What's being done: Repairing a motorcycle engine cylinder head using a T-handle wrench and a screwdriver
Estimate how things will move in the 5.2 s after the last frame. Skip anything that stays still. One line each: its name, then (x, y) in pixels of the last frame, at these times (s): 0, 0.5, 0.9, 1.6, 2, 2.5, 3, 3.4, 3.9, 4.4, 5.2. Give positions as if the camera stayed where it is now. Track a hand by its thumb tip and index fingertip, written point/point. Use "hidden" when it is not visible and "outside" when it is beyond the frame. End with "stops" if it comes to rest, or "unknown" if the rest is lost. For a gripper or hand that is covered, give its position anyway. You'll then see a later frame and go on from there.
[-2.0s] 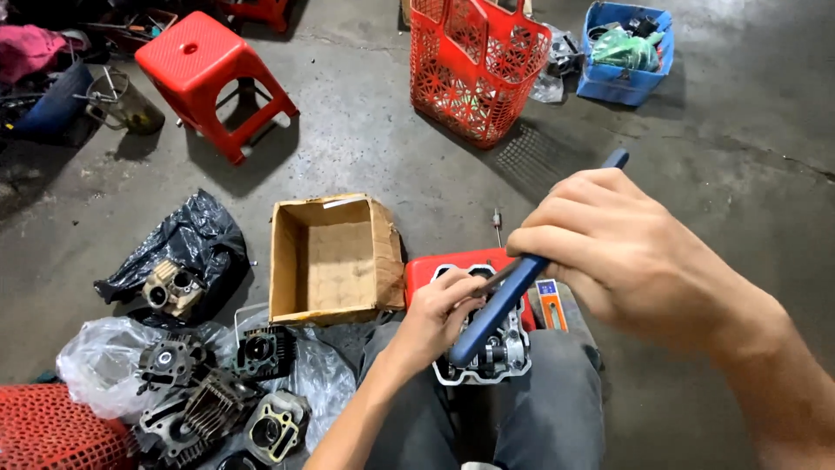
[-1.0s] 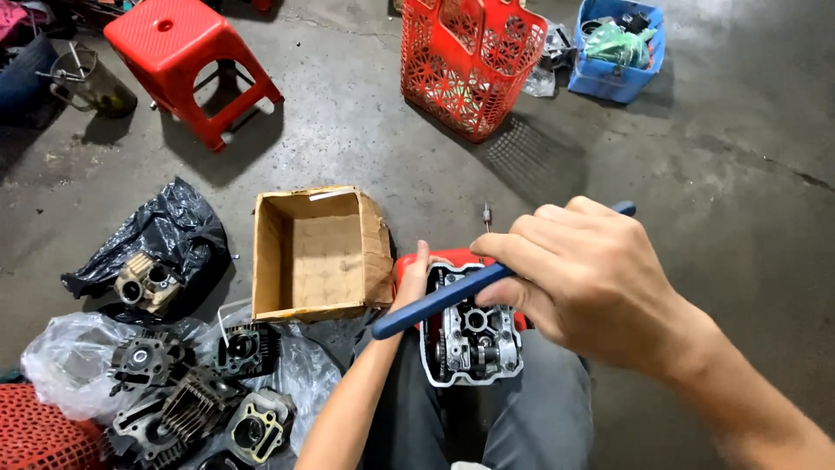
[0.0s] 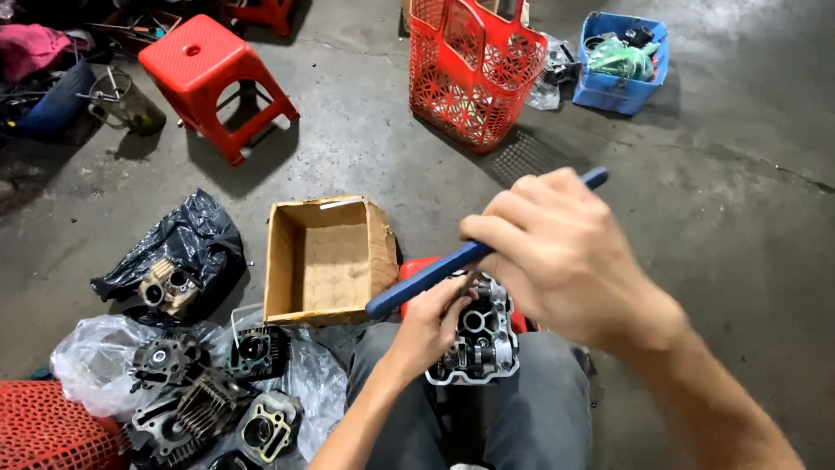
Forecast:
blue T-handle wrench: (475, 251) (556, 232) (551, 216) (569, 205) (564, 208) (554, 224) (519, 335) (512, 335) (486, 349) (479, 337) (563, 358)
silver cylinder head with camshafts: (472, 329) (472, 329) (472, 329) (469, 320) (472, 330) (465, 326) (465, 326) (465, 326) (466, 331) (461, 330) (467, 309)
left hand: (467, 307)/(474, 276) (511, 274)/(526, 260) (509, 278)/(522, 270) (429, 266)/(452, 281) (424, 253)/(451, 282) (496, 330)/(504, 316) (467, 346)/(485, 335) (461, 348)/(476, 334) (420, 249)/(455, 278) (417, 249)/(443, 279) (514, 361)/(531, 349)
right hand: (483, 256)/(473, 232) (583, 228)/(558, 194) (567, 231)/(552, 194) (540, 203)/(571, 196) (534, 219)/(561, 193) (563, 226)/(546, 199) (540, 338)/(505, 321) (519, 354)/(476, 316) (458, 372)/(470, 316) (449, 332)/(483, 289) (571, 360)/(551, 332)

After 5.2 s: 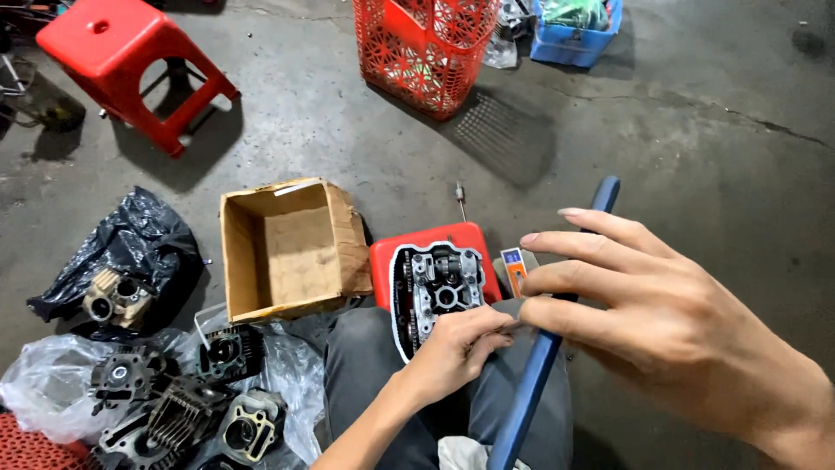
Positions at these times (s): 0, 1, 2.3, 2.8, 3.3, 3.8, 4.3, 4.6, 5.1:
blue T-handle wrench: (548, 337) (550, 360) (564, 340) (580, 342) (561, 353) (584, 368) (587, 356) (621, 354) (599, 299)
left hand: (500, 340)/(516, 327) (395, 232)/(417, 246) (499, 354)/(515, 334) (496, 347)/(509, 335) (403, 232)/(403, 216) (416, 247)/(424, 253) (416, 244)/(423, 253) (408, 242)/(420, 251) (499, 309)/(519, 292)
right hand: (555, 344)/(532, 316) (557, 381)/(537, 329) (578, 352)/(567, 317) (582, 354)/(556, 323) (563, 345)/(536, 313) (542, 412)/(574, 344) (550, 393)/(576, 326) (590, 361)/(594, 331) (594, 310)/(584, 290)

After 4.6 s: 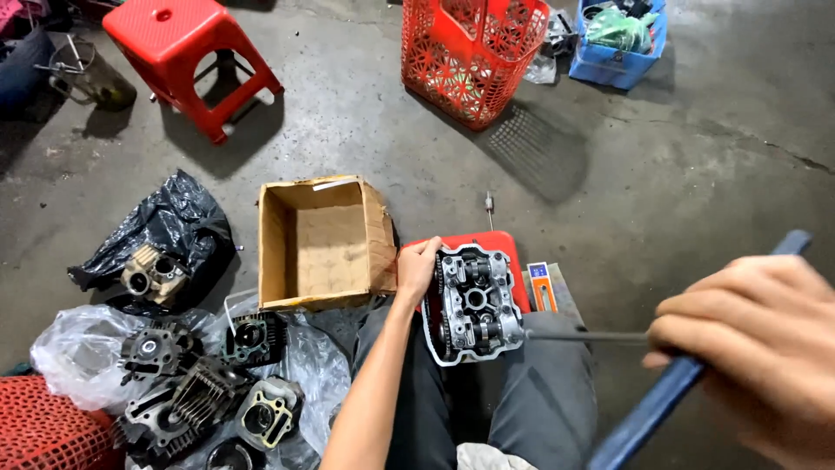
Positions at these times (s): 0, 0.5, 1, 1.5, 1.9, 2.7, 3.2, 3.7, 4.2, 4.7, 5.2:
blue T-handle wrench: (678, 360) (646, 309) (622, 305) (616, 310) (637, 306) (610, 290) (602, 342) (556, 338) (544, 352) (528, 368) (540, 363)
silver cylinder head with camshafts: (472, 303) (476, 298) (476, 298) (476, 298) (470, 311) (473, 314) (492, 302) (492, 302) (492, 302) (475, 300) (479, 305)
left hand: (436, 241)/(445, 251) (534, 312)/(556, 297) (529, 312)/(544, 302) (523, 311)/(534, 291) (425, 232)/(448, 257) (431, 246)/(435, 257) (523, 336)/(540, 323) (488, 347)/(503, 334) (425, 237)/(439, 232) (447, 248)/(456, 253) (450, 246)/(457, 252)
right hand: (644, 366)/(651, 337) (649, 317)/(645, 296) (640, 307)/(615, 285) (629, 316)/(588, 266) (605, 369)/(605, 268) (552, 306)/(600, 267) (615, 343)/(593, 310) (577, 350)/(540, 335) (533, 410)/(495, 343) (493, 410)/(523, 340) (506, 382)/(532, 327)

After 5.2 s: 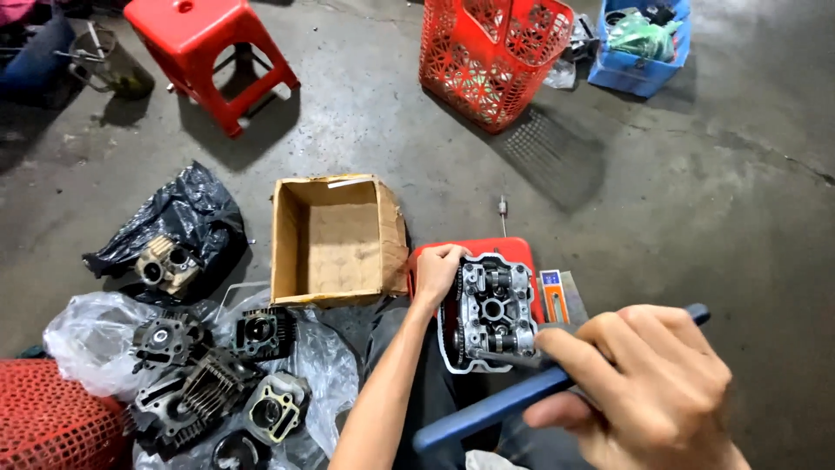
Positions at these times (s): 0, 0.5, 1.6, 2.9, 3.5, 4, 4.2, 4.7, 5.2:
blue T-handle wrench: (553, 379) (522, 363) (523, 369) (679, 358) (528, 363) (522, 296) (557, 308) (611, 365) (624, 364)
silver cylinder head with camshafts: (488, 312) (500, 312) stops
left hand: (460, 250)/(466, 256) (495, 363)/(510, 344) (486, 365)/(502, 356) (487, 251)/(495, 247) (487, 321)/(505, 303) (483, 326)/(503, 315) (496, 347)/(535, 309) (544, 361)/(569, 349) (547, 360)/(564, 341)
right hand: (518, 396)/(546, 340) (540, 372)/(527, 342) (541, 398)/(525, 331) (526, 310)/(553, 325) (594, 385)/(596, 349) (557, 317)/(538, 284) (595, 316)/(577, 288) (648, 366)/(620, 334) (639, 388)/(636, 333)

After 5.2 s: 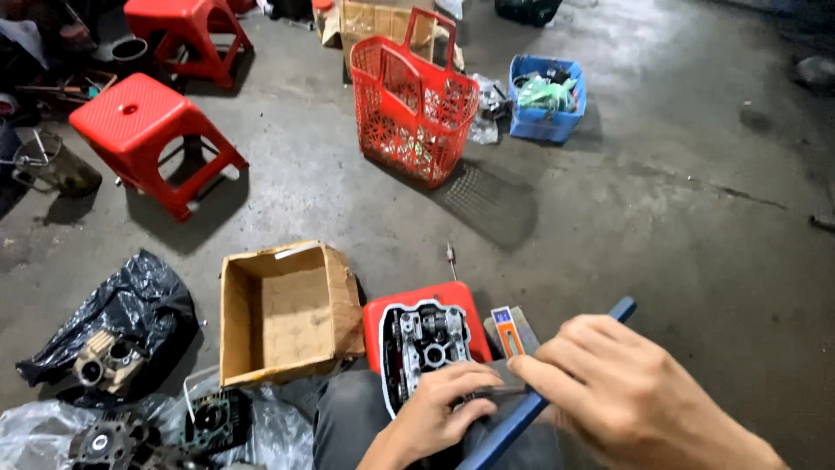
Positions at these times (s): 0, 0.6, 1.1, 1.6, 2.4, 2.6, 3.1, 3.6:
blue T-handle wrench: (535, 394) (478, 406) (430, 412) (445, 357) (425, 365) (426, 374) (499, 358) (525, 332)
left hand: (483, 401)/(494, 380) (400, 308)/(407, 313) (423, 357)/(429, 327) (428, 374)/(440, 360) (400, 304)/(413, 313) (401, 307)/(409, 313) (382, 299)/(389, 300) (476, 374)/(498, 355)
right hand: (531, 415)/(521, 365) (510, 460)/(541, 394) (564, 419)/(564, 377) (472, 357)/(446, 338) (411, 378)/(422, 337) (409, 372)/(434, 332) (510, 362)/(494, 332) (536, 350)/(526, 327)

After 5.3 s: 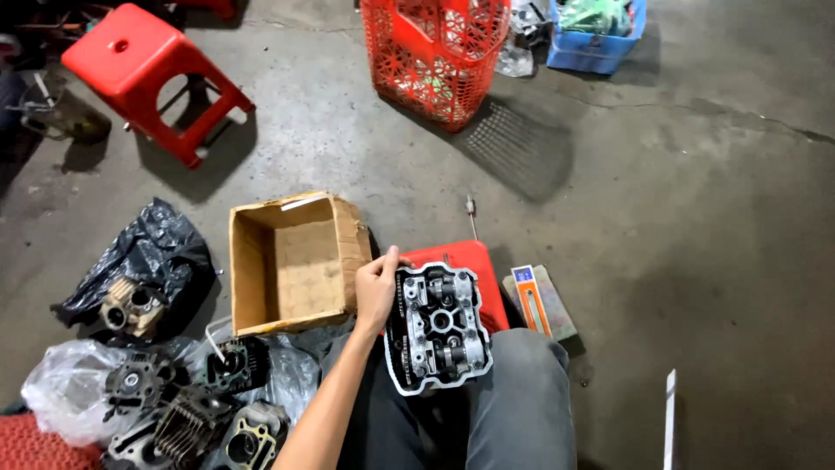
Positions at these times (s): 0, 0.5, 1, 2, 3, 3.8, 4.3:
left hand: (394, 252)/(409, 265) (408, 384)/(398, 334) (407, 387)/(406, 334) stops

